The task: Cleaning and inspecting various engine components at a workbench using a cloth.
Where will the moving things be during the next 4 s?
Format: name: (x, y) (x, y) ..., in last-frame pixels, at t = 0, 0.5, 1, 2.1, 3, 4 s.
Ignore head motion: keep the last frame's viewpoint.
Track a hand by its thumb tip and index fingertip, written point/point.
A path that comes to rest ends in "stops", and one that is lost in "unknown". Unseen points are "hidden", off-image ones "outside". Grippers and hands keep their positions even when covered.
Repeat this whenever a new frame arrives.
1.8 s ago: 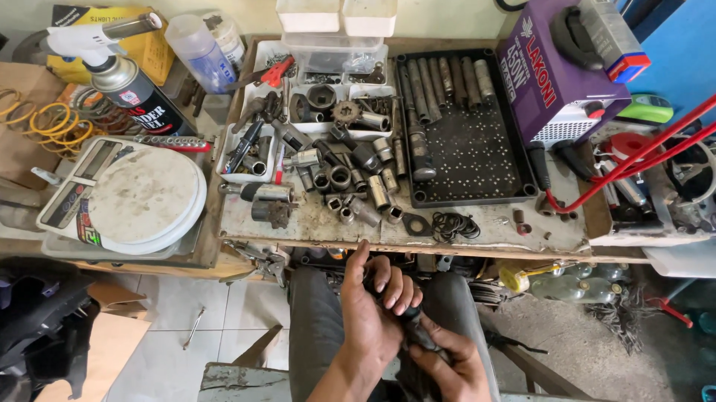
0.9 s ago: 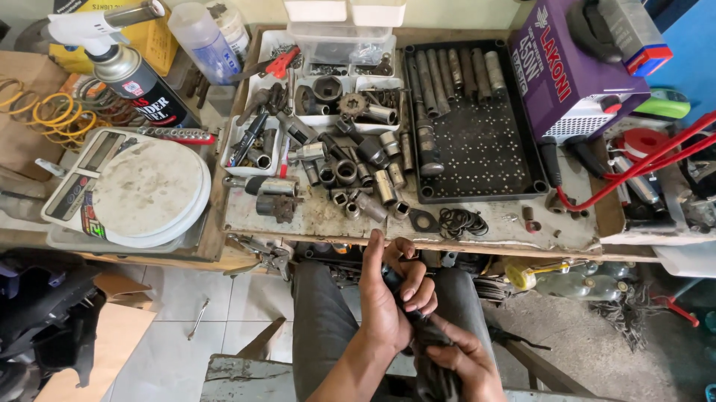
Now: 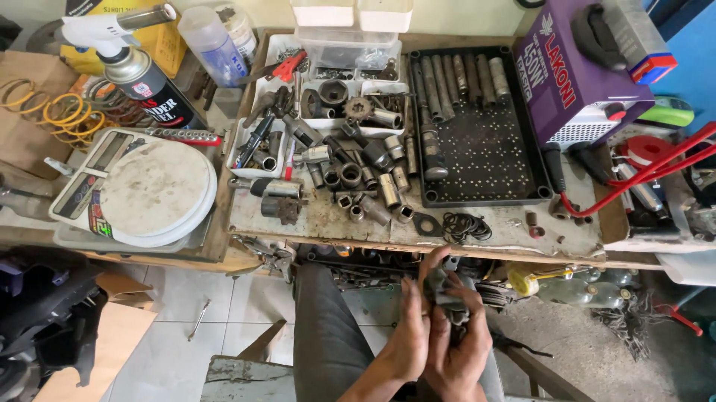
dark gray cloth rag: (446, 295) (472, 317) (439, 299) (440, 320) (427, 313) (413, 314)
black deep socket: hidden hidden hidden hidden (490, 321) (457, 174)
left hand: (408, 282)/(454, 247) (445, 284)/(466, 296) (399, 259)/(448, 257) (417, 272)/(439, 308) (437, 283)/(440, 291) (413, 280)/(417, 284)
right hand: (439, 309)/(449, 286) (509, 271)/(473, 294) (445, 301)/(440, 279) (429, 336)/(453, 299) (477, 331)/(479, 302) (444, 190)/(453, 162)

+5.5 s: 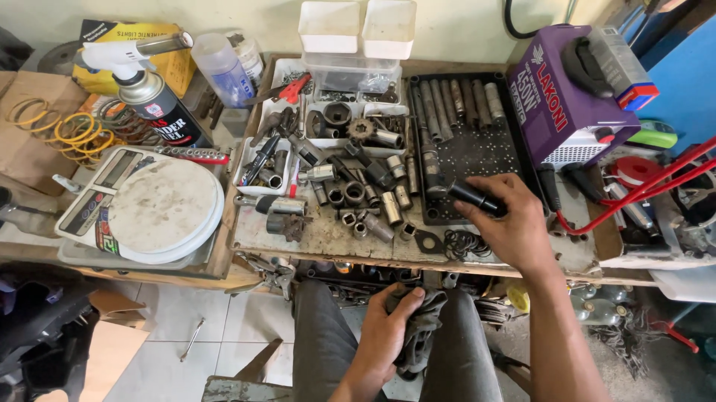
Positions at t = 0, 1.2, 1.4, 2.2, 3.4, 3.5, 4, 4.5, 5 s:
dark gray cloth rag: (418, 329) (415, 328) (415, 329) (413, 327) (413, 328) (413, 328) (413, 329) (520, 352) (511, 364)
black deep socket: (475, 199) (479, 176) (489, 185) (441, 194) (437, 193) stops
left hand: (418, 293)/(423, 298) (413, 293)/(416, 298) (414, 292)/(415, 300) (410, 291)/(411, 295) (412, 292)/(415, 300) (411, 291)/(412, 300) (388, 271)/(417, 275) (410, 296)/(418, 292) (305, 255)/(294, 252)
right hand: (462, 208)/(472, 182) (496, 190)/(486, 173) (507, 184)/(484, 177) (436, 212)/(441, 180) (441, 211)/(442, 183) (444, 211)/(445, 183) (392, 369)/(411, 289) (514, 333)/(512, 320) (517, 343)/(503, 345)

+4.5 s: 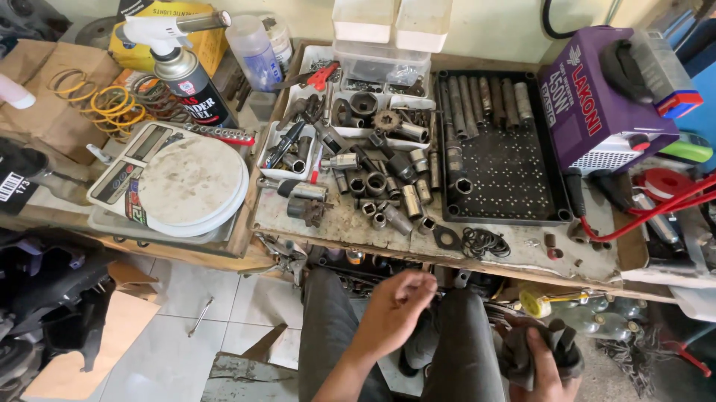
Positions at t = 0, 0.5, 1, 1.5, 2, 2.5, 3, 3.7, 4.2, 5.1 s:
dark gray cloth rag: (537, 355) (524, 368) (512, 363) (509, 358) (502, 356) (482, 327) (498, 345) stops
rusty socket tool with toothed end: (305, 211) (305, 211) (299, 205) (314, 209) (312, 210) (408, 286) (434, 307) (426, 297) (416, 296) (429, 312)
left hand: (432, 288)/(439, 285) (329, 239)/(318, 236) (311, 186)/(277, 188) (330, 218)/(303, 195) (332, 223)/(304, 196) (412, 293)/(392, 248) (446, 336)/(427, 315) (432, 315)/(416, 274) (406, 297)/(408, 261) (421, 320)/(421, 256)
right hand: (532, 336)/(530, 323) (532, 347)/(516, 349) (523, 348)/(502, 348) (515, 347)/(498, 342) (504, 346)/(487, 346) (516, 341)/(503, 318) (526, 355)/(526, 328) (535, 357)/(531, 329) (530, 358)/(525, 332) (527, 360)/(528, 331)

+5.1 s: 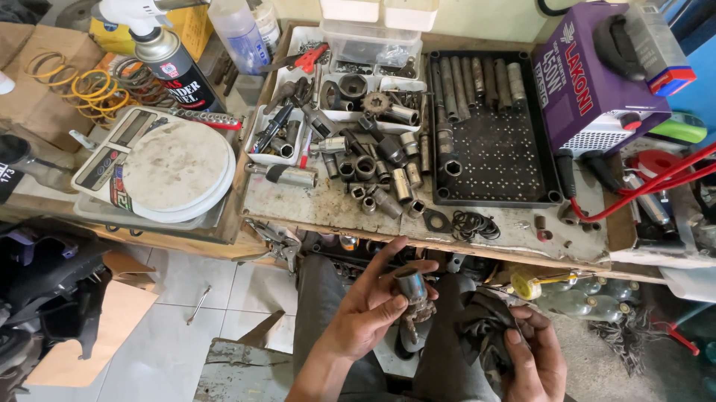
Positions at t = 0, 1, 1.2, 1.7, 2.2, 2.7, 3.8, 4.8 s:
dark gray cloth rag: (484, 332) (474, 313) (457, 309) (444, 313) (442, 315) (456, 312) (450, 322) (434, 309)
rusty socket tool with toothed end: (414, 295) (405, 315) (408, 324) (416, 321) (419, 321) (419, 313) (425, 310) hidden
left hand: (404, 302)/(405, 239) (387, 273)/(428, 259) (363, 263)/(440, 269) (365, 254)/(444, 271) (419, 269)/(445, 277) (394, 264)/(435, 282) (393, 298)/(441, 298) (421, 290)/(411, 322)
right hand: (512, 341)/(514, 312) (497, 327)/(502, 301) (480, 325)/(482, 301) (405, 358)/(440, 286) (405, 348)/(443, 305) (462, 342)/(488, 312) (431, 337)/(437, 326) (431, 351)/(430, 325)

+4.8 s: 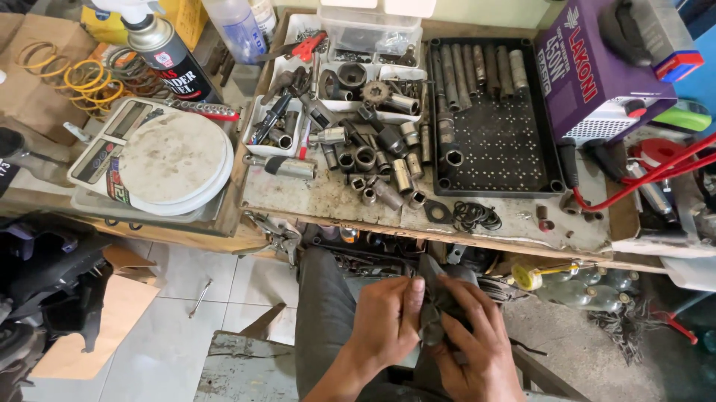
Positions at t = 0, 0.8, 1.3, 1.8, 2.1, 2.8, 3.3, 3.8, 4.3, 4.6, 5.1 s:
dark gray cloth rag: (436, 301) (433, 289) (443, 306) (445, 316) (461, 354) (478, 326) (449, 354) (388, 349) stops
rusty socket tool with toothed end: hidden hidden (428, 259) (414, 271) (413, 275) (437, 302) (446, 323) (417, 293) (459, 309) (518, 212) (517, 163)
left hand: (424, 283)/(413, 315) (421, 261)/(419, 275) (440, 270)/(434, 245) (433, 274)/(423, 275) (435, 281)/(427, 279) (463, 302)/(454, 290) (443, 308)/(439, 295) (413, 288)/(409, 275) (454, 356)/(432, 271) (443, 348)/(422, 281) (423, 343)/(408, 285)
right hand: (433, 343)/(433, 318) (432, 309)/(419, 287) (445, 303)/(440, 291) (437, 341)/(432, 326) (486, 341)/(465, 321) (459, 331)/(469, 310) (470, 314)/(452, 308) (443, 339)/(443, 292) (446, 334)/(447, 293) (496, 238)/(509, 211) (522, 174)/(531, 158)

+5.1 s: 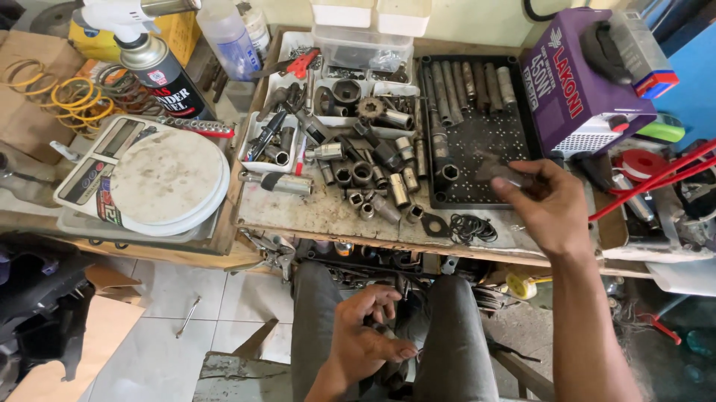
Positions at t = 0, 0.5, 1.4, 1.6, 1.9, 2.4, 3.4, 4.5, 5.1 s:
dark gray cloth rag: (394, 369) (394, 369) (394, 369) (394, 369) (394, 369) (394, 369) (384, 331) (482, 321) (484, 325)
rusty socket tool with toothed end: (503, 175) (503, 173) (478, 185) (478, 188) (511, 143) (494, 104) (482, 105) stops
long silver socket with black band: (280, 182) (280, 182) (280, 182) (280, 182) (280, 182) (280, 182) (280, 182) (276, 177) (309, 204)
left hand: (418, 355)/(401, 298) (413, 348)/(398, 299) (412, 340)/(394, 297) (410, 338)/(392, 296) (404, 334)/(389, 296) (395, 326)/(379, 292) (357, 274)/(375, 282) (264, 215)/(272, 171) (287, 224)/(302, 188)
right hand: (508, 185)/(515, 170) (504, 184)/(515, 150) (467, 208)/(475, 176) (471, 210)/(475, 179) (499, 158)/(520, 137) (495, 117)/(512, 86) (403, 354)/(401, 332) (492, 337)/(492, 311) (523, 330)/(504, 318)

